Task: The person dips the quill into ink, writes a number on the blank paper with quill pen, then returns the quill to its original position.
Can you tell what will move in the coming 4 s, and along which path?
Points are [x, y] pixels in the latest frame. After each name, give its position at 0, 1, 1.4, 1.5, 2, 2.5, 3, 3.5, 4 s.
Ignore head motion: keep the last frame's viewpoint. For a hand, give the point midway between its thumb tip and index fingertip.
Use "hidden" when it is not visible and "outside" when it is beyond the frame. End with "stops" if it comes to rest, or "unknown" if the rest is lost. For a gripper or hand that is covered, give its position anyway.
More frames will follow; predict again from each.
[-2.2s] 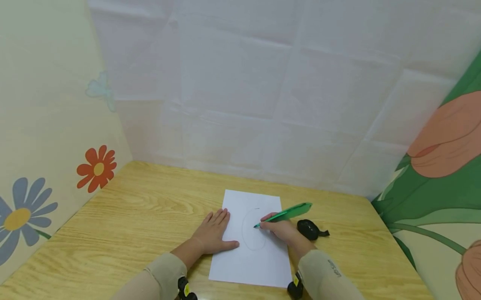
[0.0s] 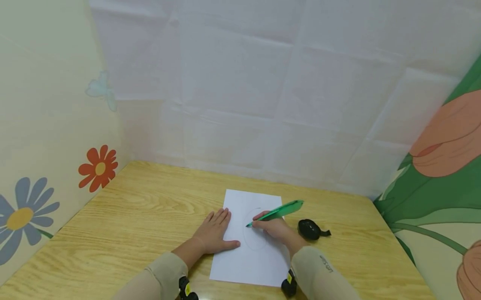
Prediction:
green feather quill pen: [276, 212] [274, 213] [274, 213] [275, 213] [283, 214] [296, 217] [306, 219] [316, 223] [326, 228]
right hand: [244, 223] [242, 224] [242, 224] [243, 223] [249, 218] [261, 216] [271, 215] [280, 215] [289, 217]

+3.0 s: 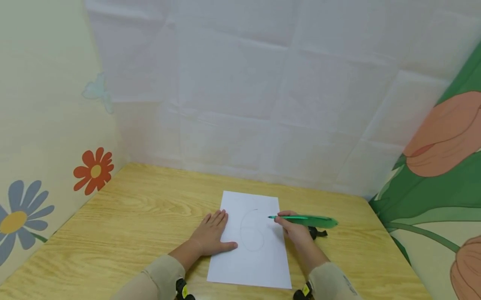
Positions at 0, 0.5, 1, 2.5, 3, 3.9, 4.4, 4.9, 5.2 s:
green feather quill pen: [303, 220] [313, 223] [323, 228] [312, 245] [324, 250] [332, 257] stops
right hand: [268, 216] [277, 216] [286, 217] [305, 219] [314, 222] [316, 231] stops

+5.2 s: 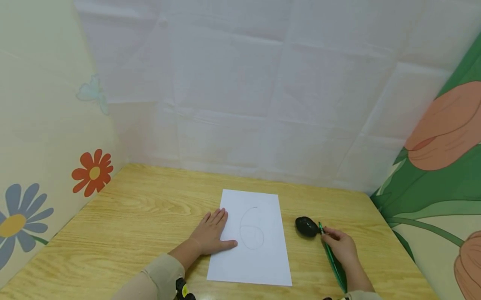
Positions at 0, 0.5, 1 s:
right hand: [315, 231] [318, 229] [305, 214]

